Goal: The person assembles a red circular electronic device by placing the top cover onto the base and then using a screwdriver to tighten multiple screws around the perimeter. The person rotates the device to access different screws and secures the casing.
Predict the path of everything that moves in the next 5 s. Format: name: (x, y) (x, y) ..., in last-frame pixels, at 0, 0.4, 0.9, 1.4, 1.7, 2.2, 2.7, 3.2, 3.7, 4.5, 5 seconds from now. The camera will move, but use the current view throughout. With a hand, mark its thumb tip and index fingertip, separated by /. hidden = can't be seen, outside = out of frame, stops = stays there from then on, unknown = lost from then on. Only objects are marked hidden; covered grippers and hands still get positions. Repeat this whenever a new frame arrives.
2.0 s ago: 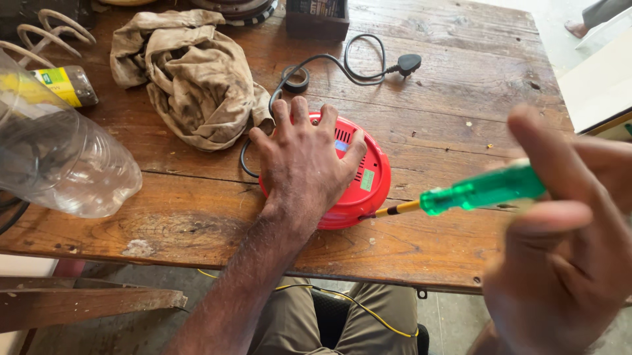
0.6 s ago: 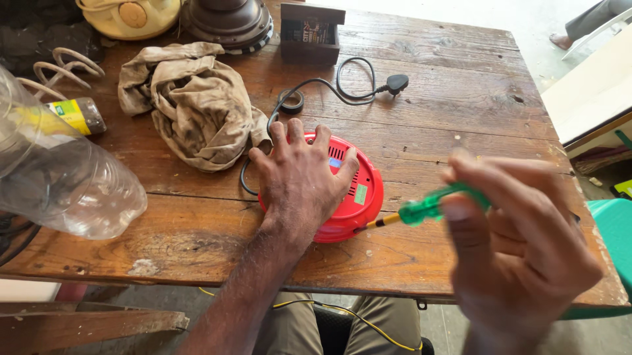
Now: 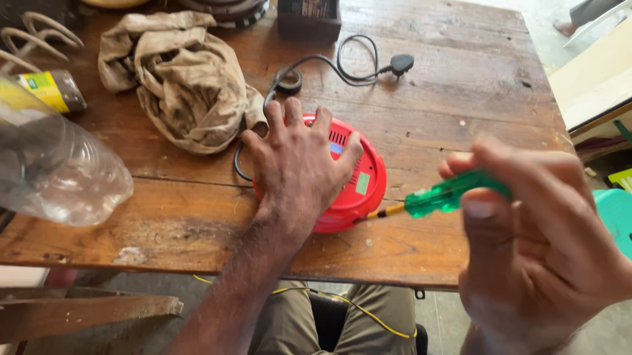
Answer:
green-handled screwdriver: (434, 200) (432, 201) (528, 195) (468, 183) (460, 192) (459, 194) (460, 184) stops
left hand: (354, 138)/(314, 119) (353, 139)/(313, 118) (352, 135)/(312, 112) (354, 145)/(325, 114) (354, 139)/(320, 116) (343, 125)/(288, 116) (340, 128)/(293, 113) (341, 127)/(291, 114) (344, 129)/(294, 120) (340, 128)/(292, 116) (337, 124)/(289, 109)
right hand: (479, 187)/(489, 150) (455, 200)/(465, 163) (542, 215)/(597, 146) (472, 142)/(482, 126) (439, 155)/(444, 149) (442, 147)/(444, 149) (401, 210)/(391, 198) (348, 233)/(342, 227) (346, 233)/(344, 226) (343, 226)/(355, 220) (355, 226)/(365, 217)

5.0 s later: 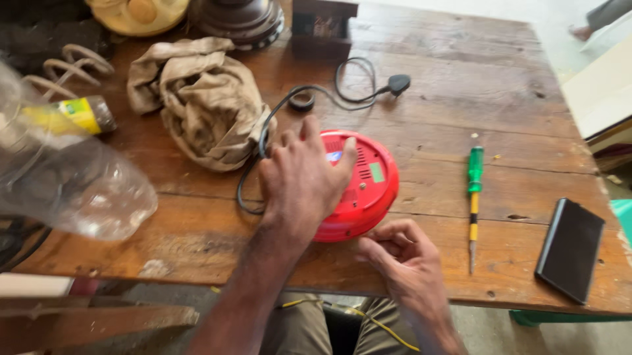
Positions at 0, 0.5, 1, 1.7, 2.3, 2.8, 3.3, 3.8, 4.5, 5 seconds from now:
green-handled screwdriver: (474, 204) (476, 202) (493, 221) (447, 209) (425, 193) (419, 208) (421, 213) (414, 210) (379, 193) (405, 215)
left hand: (350, 140)/(304, 126) (349, 137)/(311, 122) (351, 137)/(311, 132) (352, 140)/(316, 137) (351, 141)/(316, 137) (351, 140)/(315, 137) (351, 138)/(315, 137) (350, 139)/(315, 135) (352, 140)/(314, 137) (352, 139)/(312, 133)
right hand: (370, 239)/(380, 230) (469, 201)/(479, 178) (408, 224)/(404, 205) (379, 221)/(386, 204) (369, 215)/(377, 193) (361, 225)/(378, 204) (361, 228)/(378, 199) (367, 231)/(373, 201) (355, 223)/(365, 208) (359, 235)/(358, 215)

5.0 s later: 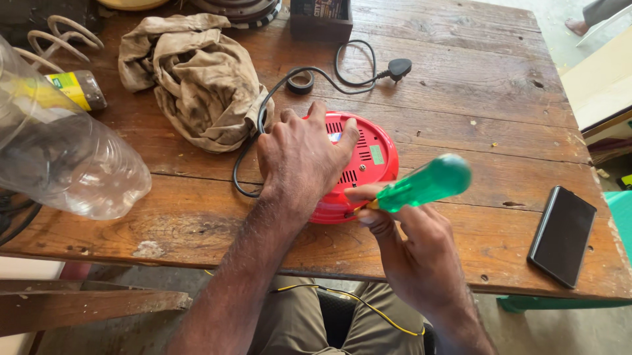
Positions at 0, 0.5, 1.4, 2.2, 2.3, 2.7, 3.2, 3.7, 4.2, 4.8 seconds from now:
green-handled screwdriver: (407, 193) (396, 178) (458, 123) (466, 150) stops
left hand: (352, 121)/(311, 114) (349, 120)/(309, 106) (337, 217)/(281, 139) (340, 222)/(296, 159) (339, 222)/(293, 158) (336, 219)/(295, 159) (327, 221)/(288, 158) (318, 209)/(287, 158) (342, 209)/(296, 161) (356, 224)/(302, 167)
right hand: (359, 215)/(358, 195) (354, 205)/(362, 193) (415, 131)/(418, 131) (325, 229)/(322, 209) (322, 230)/(318, 211) (317, 226)/(319, 211) (314, 228)/(310, 209) (322, 226)/(322, 210) (332, 236)/(331, 215) (417, 188)/(426, 169)

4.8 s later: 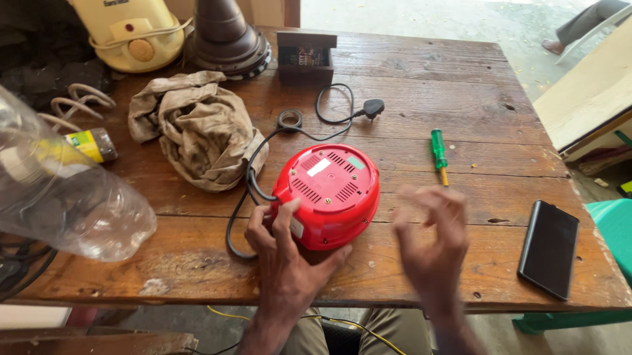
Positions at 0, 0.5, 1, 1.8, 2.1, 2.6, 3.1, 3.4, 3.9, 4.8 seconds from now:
green-handled screwdriver: (441, 166) (444, 167) (466, 206) (436, 204) (423, 205) (444, 212) (468, 204) (476, 202) (476, 213) (465, 217)
left hand: (348, 252)/(293, 201) (356, 251)/(302, 208) (362, 247)/(308, 198) (360, 245)/(312, 200) (361, 243)/(312, 200) (361, 244)/(313, 199) (363, 246)/(305, 204) (358, 249)/(307, 231) (348, 255)/(342, 243) (345, 255)/(341, 243)
right hand: (401, 213)/(407, 195) (446, 175)/(448, 175) (411, 222)/(429, 207) (380, 229)/(403, 216) (365, 232)/(401, 217) (380, 228)/(410, 216) (410, 212)/(441, 206) (423, 209)/(449, 203) (419, 222)/(438, 214) (395, 230)/(423, 214)

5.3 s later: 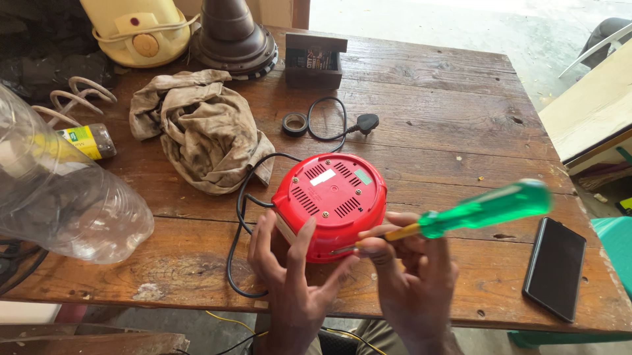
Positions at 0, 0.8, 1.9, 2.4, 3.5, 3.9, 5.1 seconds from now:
green-handled screwdriver: (444, 222) (391, 202) (359, 229) (344, 241) (344, 230) (335, 226) (350, 243)
left hand: (348, 261)/(306, 227) (346, 261)/(317, 220) (334, 255)/(302, 216) (349, 259)/(298, 215) (354, 253)/(299, 215) (353, 253)/(299, 216) (359, 255)/(314, 210)
right hand: (370, 241)/(394, 216) (330, 241)/(351, 219) (362, 233)/(374, 162) (344, 254)/(353, 188) (356, 234)/(356, 185) (339, 231)/(336, 170) (347, 229)/(356, 183)

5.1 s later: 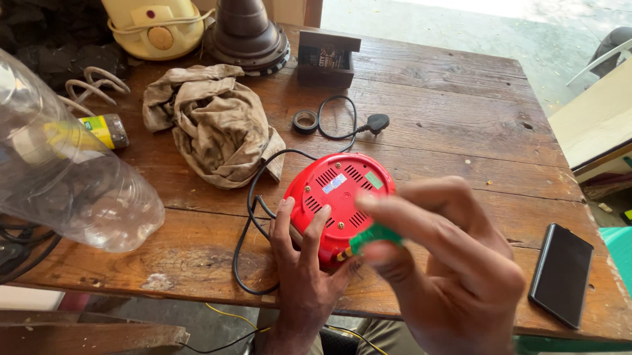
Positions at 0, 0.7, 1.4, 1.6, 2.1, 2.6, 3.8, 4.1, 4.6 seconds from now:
red round electronic device with cord: (339, 207) (338, 206) (338, 206) (339, 205) (338, 205) (336, 193) (380, 210) (376, 209) (382, 215)
green-handled screwdriver: (368, 240) (375, 244) (373, 238) (387, 255) (488, 218) (465, 185) (476, 175) stops
left hand: (367, 254)/(324, 208) (368, 257)/(325, 203) (362, 254)/(326, 208) (351, 243)/(325, 205) (361, 255)/(326, 203) (352, 236)/(322, 179) (354, 202)/(345, 200) (345, 202)/(340, 213) (328, 204)/(315, 193)
right hand: (363, 226)/(374, 181) (393, 227)/(348, 242) (378, 186)/(364, 231) (378, 253)/(373, 271) (554, 169)/(478, 212) (488, 134)/(492, 129) (433, 205)/(401, 209) (427, 200)/(402, 209) (428, 205)/(419, 206)

